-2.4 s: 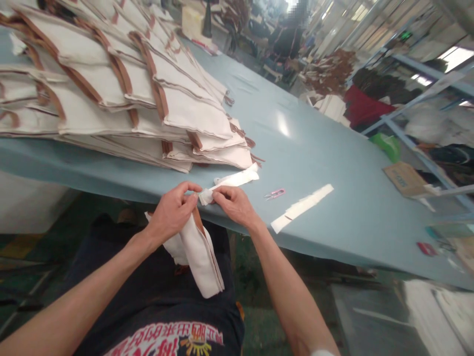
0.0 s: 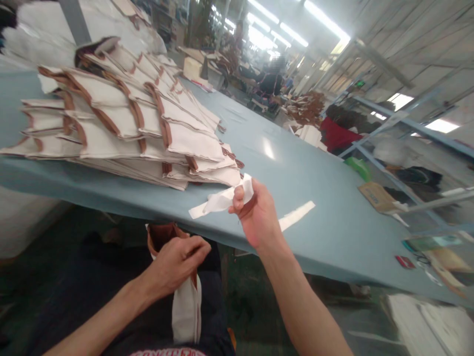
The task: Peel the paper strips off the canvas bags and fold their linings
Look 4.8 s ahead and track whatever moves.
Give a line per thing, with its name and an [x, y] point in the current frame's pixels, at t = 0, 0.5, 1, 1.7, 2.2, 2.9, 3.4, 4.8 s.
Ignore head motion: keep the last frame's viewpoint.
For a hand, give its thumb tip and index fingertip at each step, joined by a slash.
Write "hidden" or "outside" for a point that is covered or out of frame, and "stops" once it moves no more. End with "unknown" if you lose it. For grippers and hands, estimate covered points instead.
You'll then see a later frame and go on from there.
white canvas bag with brown lining: [183, 289] [164, 311] [141, 321] [138, 337] [136, 334] [117, 343] [115, 345] [124, 323]
white paper strip: [226, 199] [177, 259] [166, 286] [145, 296] [149, 289] [120, 305] [123, 312] [138, 308]
left hand: [210, 247]/[208, 259] [175, 250]/[190, 245] [150, 266]/[162, 268] [144, 287]/[157, 303] [155, 295]/[158, 315] [94, 300]/[97, 348] [114, 339]/outside [140, 295]/[107, 341]
right hand: [246, 173]/[242, 189] [201, 233]/[194, 261] [199, 255]/[193, 288] [187, 257]/[190, 265] [143, 273]/[142, 285] [116, 294]/[128, 309] [124, 300]/[134, 313] [139, 302]/[131, 312]

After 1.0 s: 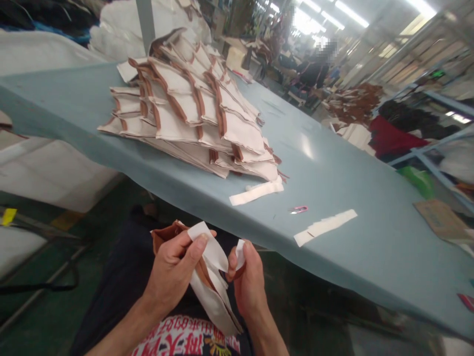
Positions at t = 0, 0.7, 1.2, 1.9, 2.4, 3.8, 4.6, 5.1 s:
white canvas bag with brown lining: [201, 280] [198, 292] [195, 289] [172, 292] [174, 293] [185, 278] [187, 276] [186, 274]
white paper strip: [217, 257] [203, 261] [207, 256] [179, 263] [183, 269] [197, 269] stops
left hand: [210, 237]/[213, 241] [205, 253]/[209, 269] [211, 262]/[210, 279] [159, 254]/[160, 292] [177, 288]/[173, 304] [201, 259]/[175, 288] [199, 270]/[191, 278] [203, 267]/[197, 279]
right hand: [245, 237]/[235, 265] [234, 237]/[234, 245] [206, 240]/[202, 251] [182, 254]/[185, 268] [188, 259]/[187, 273] [199, 265]/[190, 270] [198, 260]/[190, 264] [199, 260]/[192, 259]

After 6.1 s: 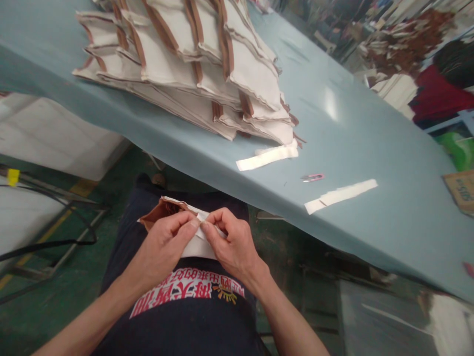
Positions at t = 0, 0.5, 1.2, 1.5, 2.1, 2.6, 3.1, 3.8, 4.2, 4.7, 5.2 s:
white canvas bag with brown lining: [190, 235] [192, 238] [190, 243] [190, 243] [190, 243] [188, 245] [187, 265] [195, 268] [196, 270] [203, 262] [201, 258]
white paper strip: [203, 233] [204, 238] [209, 259] [208, 256] [208, 256] [210, 262] [207, 265] [217, 283] [221, 288] [227, 271] [216, 272]
left hand: [201, 221]/[196, 242] [196, 223]/[190, 246] [198, 233]/[185, 257] [198, 228]/[189, 253] [196, 231]/[190, 255] [199, 252]/[176, 268] [197, 258]/[169, 257] [202, 248]/[169, 259] [201, 254]/[168, 261] [208, 236]/[187, 254] [210, 234]/[186, 247]
right hand: [202, 222]/[206, 231] [199, 228]/[208, 234] [187, 246]/[210, 245] [188, 239]/[208, 240] [185, 231]/[209, 242] [184, 246]/[210, 249] [183, 231]/[205, 246] [164, 244]/[193, 236] [180, 261]/[223, 245] [203, 244]/[223, 238] [191, 245]/[220, 237]

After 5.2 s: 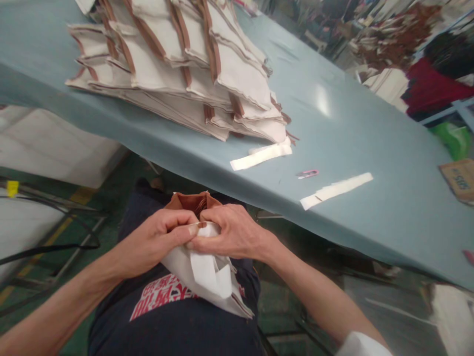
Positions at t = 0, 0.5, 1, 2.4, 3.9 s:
white canvas bag with brown lining: [196, 257] [193, 258] [194, 258] [190, 276] [200, 263]
white paper strip: [211, 271] [214, 272] [215, 273] [210, 298] [204, 256]
left hand: [203, 233]/[181, 247] [203, 235]/[177, 250] [203, 237]/[177, 254] [196, 252]/[178, 265] [201, 246]/[195, 262]
right hand: [187, 246]/[215, 236] [189, 254]/[213, 240] [187, 246]/[215, 239] [181, 250]/[212, 244] [176, 239]/[203, 233]

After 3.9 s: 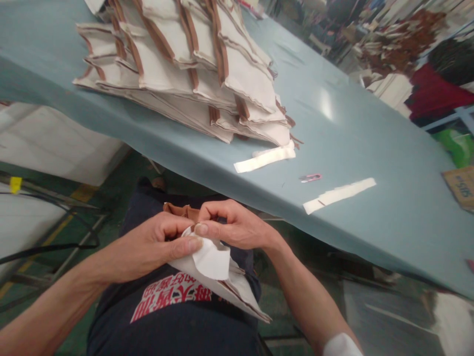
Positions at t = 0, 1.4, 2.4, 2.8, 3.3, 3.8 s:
white canvas bag with brown lining: [206, 267] [203, 251] [195, 249] [197, 251] [200, 266] [202, 265]
white paper strip: [210, 260] [209, 235] [219, 253] [223, 264] [227, 295] [215, 297]
left hand: [207, 250]/[199, 265] [200, 227]/[184, 250] [202, 230]/[185, 255] [201, 239]/[178, 263] [199, 266]/[163, 285] [194, 252]/[163, 275]
right hand: [184, 243]/[208, 236] [211, 240]/[229, 249] [225, 260]/[247, 279] [251, 256]/[257, 264] [175, 304]/[174, 232] [168, 289]/[208, 255]

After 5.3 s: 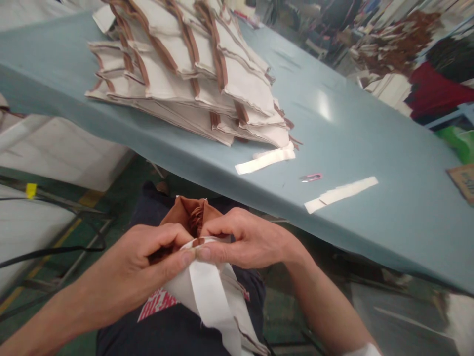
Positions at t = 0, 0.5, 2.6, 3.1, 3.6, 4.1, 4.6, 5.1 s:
white canvas bag with brown lining: [203, 272] [202, 274] [210, 282] [206, 278] [207, 274] [204, 280] [202, 274] [210, 269]
white paper strip: [213, 299] [210, 302] [202, 300] [206, 303] [203, 295] [218, 311] [212, 301] [198, 295]
left hand: [197, 249]/[183, 271] [189, 251]/[193, 255] [186, 254]/[201, 266] [191, 235]/[169, 272] [197, 239]/[173, 265] [200, 265]/[185, 292] [194, 263]/[185, 285] [214, 253]/[178, 271]
right hand: [184, 269]/[219, 256] [181, 264]/[213, 256] [190, 256]/[220, 262] [184, 279]/[221, 268] [189, 266]/[218, 265] [196, 280]/[219, 276] [198, 269]/[221, 264] [191, 262]/[215, 265]

